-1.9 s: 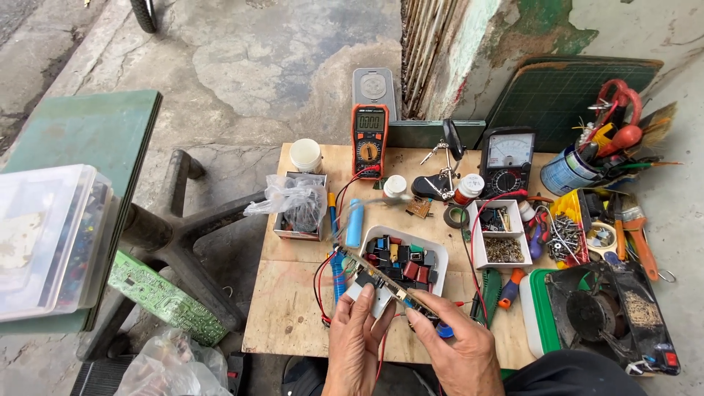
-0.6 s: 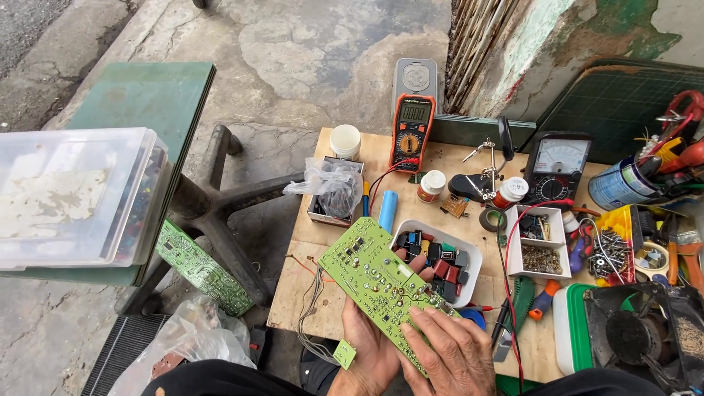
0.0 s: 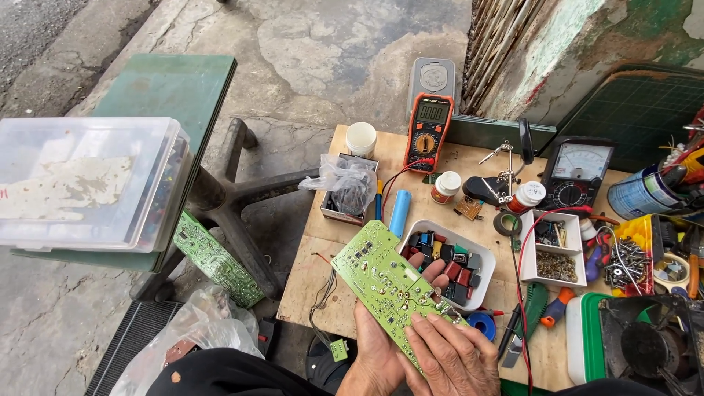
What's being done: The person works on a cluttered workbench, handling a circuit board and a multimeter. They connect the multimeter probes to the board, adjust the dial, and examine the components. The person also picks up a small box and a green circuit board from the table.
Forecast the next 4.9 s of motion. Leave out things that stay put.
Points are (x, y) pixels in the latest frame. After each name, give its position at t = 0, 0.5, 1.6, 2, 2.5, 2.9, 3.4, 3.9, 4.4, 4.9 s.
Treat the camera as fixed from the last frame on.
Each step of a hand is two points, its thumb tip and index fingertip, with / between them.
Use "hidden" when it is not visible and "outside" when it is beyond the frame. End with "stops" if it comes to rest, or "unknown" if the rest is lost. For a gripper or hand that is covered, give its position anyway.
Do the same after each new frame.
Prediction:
circuit board with heatsink and green underside: (398, 295) (397, 293) (395, 293) (408, 288) (454, 308) (449, 277) (453, 270) stops
left hand: (382, 273)/(421, 255) (380, 271)/(420, 256) (379, 272)/(415, 256) (374, 293)/(391, 272) (439, 294)/(424, 268) (435, 263)/(434, 251) (447, 261)/(458, 249) (444, 230)/(439, 219) (432, 220)/(423, 236) (420, 261)/(418, 237)
right hand: (399, 356)/(408, 328) (399, 354)/(408, 328) (398, 356)/(404, 330) (416, 339)/(419, 300) (470, 340)/(471, 311) (516, 300)/(505, 276) (543, 216)/(538, 199) (544, 218)/(535, 201) (560, 218)/(543, 224) (566, 235)/(593, 190)

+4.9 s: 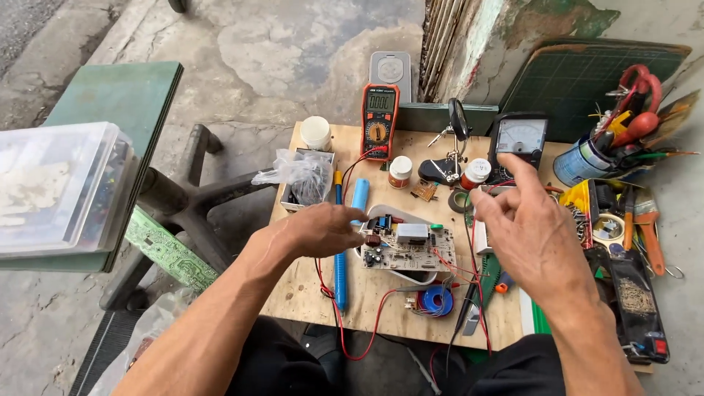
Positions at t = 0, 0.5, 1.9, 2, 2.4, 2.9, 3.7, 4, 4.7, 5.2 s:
left hand: (367, 240)/(369, 219) (339, 248)/(346, 231) (343, 245)/(348, 232) (343, 245)/(346, 233) (342, 242)/(324, 256) (339, 241)/(340, 234) stops
right hand: (479, 197)/(504, 156) (472, 196)/(489, 163) (469, 189)/(478, 165) (468, 190)/(476, 166) (462, 192)/(468, 168) (460, 193)/(466, 174) (458, 195)/(459, 182) stops

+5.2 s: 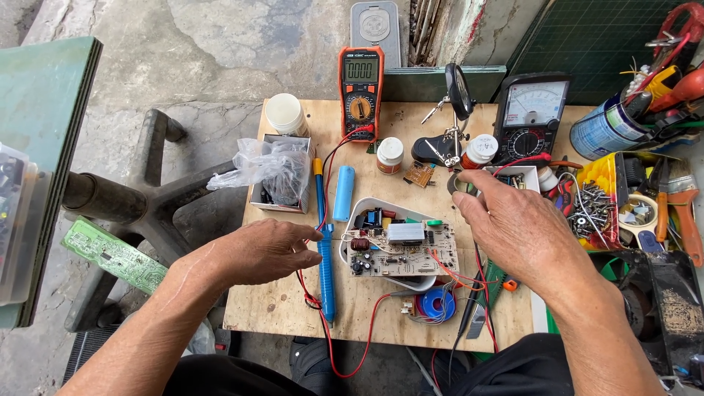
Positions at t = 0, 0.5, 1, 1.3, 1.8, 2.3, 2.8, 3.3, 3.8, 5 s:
circuit board with heatsink and green underside: (404, 250) (404, 250) (404, 250) (404, 250) (404, 250) (404, 250) (404, 250) (398, 252) (417, 235) (473, 186)
small clear plastic bag: (265, 168) (265, 168) (265, 168) (265, 168) (265, 168) (289, 161) (284, 171) (279, 172) stops
left hand: (319, 256)/(322, 242) (319, 256)/(322, 240) (319, 256)/(321, 239) (317, 255)/(321, 240) (227, 208)/(237, 222) (299, 172)/(271, 152) (286, 214)/(268, 180) (184, 306)/(191, 278) (347, 374)/(348, 345) (403, 269)/(388, 238)
right hand: (461, 198)/(462, 177) (460, 198)/(461, 178) (459, 199)/(462, 178) (460, 200)/(462, 180) (454, 196)/(459, 173) (437, 203)/(445, 183) (420, 204)/(423, 186) (394, 251)/(390, 212) (421, 238)/(428, 231) (499, 179)/(518, 167)

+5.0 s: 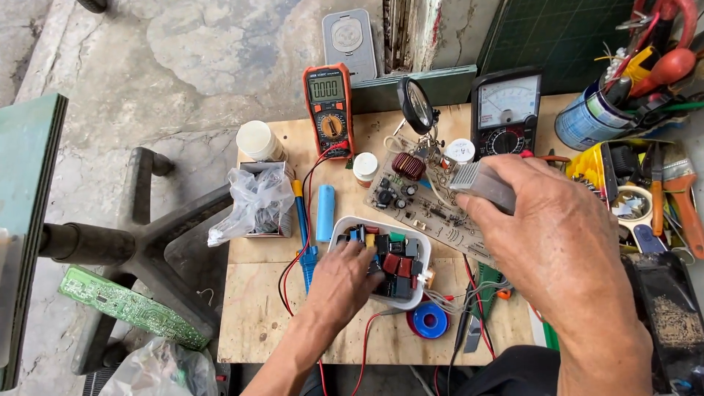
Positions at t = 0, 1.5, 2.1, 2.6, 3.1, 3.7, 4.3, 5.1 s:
circuit board with heatsink and green underside: (440, 206) (445, 208) (444, 211) (446, 210) (427, 213) (415, 212) (409, 214) (409, 213)
white plastic tub of capacitors: (381, 262) (373, 262) (375, 265) (364, 265) stops
left hand: (390, 290)/(374, 257) (398, 300)/(400, 259) (406, 298)/(392, 276) (367, 279)/(374, 279) (338, 271)/(350, 270) (390, 321)/(359, 284) (340, 301)/(314, 257) (338, 269)/(340, 254)
right hand: (458, 201)/(479, 186) (463, 200)/(486, 180) (462, 203)/(481, 183) (467, 204)/(490, 176) (443, 207)/(461, 181) (427, 207)/(445, 181) (423, 208)/(437, 176) (422, 211)/(436, 174)

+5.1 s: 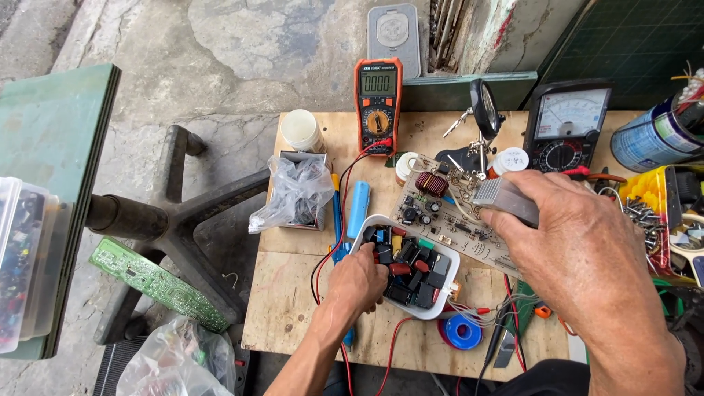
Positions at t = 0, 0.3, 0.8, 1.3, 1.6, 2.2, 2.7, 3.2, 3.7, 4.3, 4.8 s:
circuit board with heatsink and green underside: (464, 218) (463, 219) (466, 217) (459, 219) (463, 221) (423, 258) (478, 250) (418, 239) (407, 241) (417, 238) (417, 238)
white plastic tub of capacitors: (405, 267) (402, 269) (405, 268) (404, 267) (406, 268) (397, 280) (410, 254) stops
left hand: (375, 267)/(375, 252) (394, 290)/(397, 268) (382, 266)/(379, 239) (411, 298)/(403, 270) (403, 268)/(400, 245) (366, 291)/(360, 287) (390, 278)/(394, 287) (465, 310)/(483, 322) (432, 317)/(445, 313) (437, 337)/(454, 356) (418, 319)/(433, 319)
right hand: (488, 218)/(503, 181) (485, 216)/(501, 185) (483, 215)/(501, 182) (479, 215)/(496, 179) (480, 218)/(497, 189) (432, 247)/(438, 239) (481, 238)/(492, 228) (419, 235)/(431, 235) (407, 239)/(413, 199) outside outside

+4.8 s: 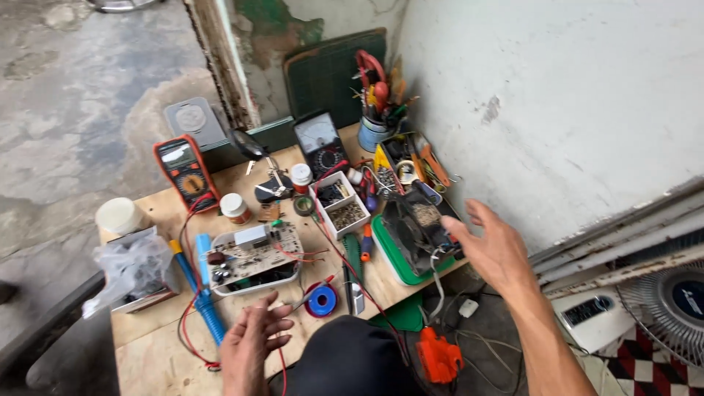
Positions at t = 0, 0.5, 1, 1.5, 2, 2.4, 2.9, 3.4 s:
gray power cord with plug: (438, 291) (438, 291) (460, 313) (476, 309) (529, 360) (513, 320) (390, 289) (397, 265)
left hand: (261, 299)/(279, 296) (339, 225)/(352, 219) (445, 329)/(429, 312) (413, 262)/(441, 278) (428, 315)/(423, 289) (440, 321)/(454, 374) (378, 241)/(402, 276) (354, 230)/(382, 252)
right hand: (443, 231)/(467, 207) (439, 326)/(439, 304) (427, 328)/(437, 341) (452, 354)/(463, 351) (525, 349)/(497, 377) (535, 315)/(493, 300) (543, 393)/(537, 382) outside

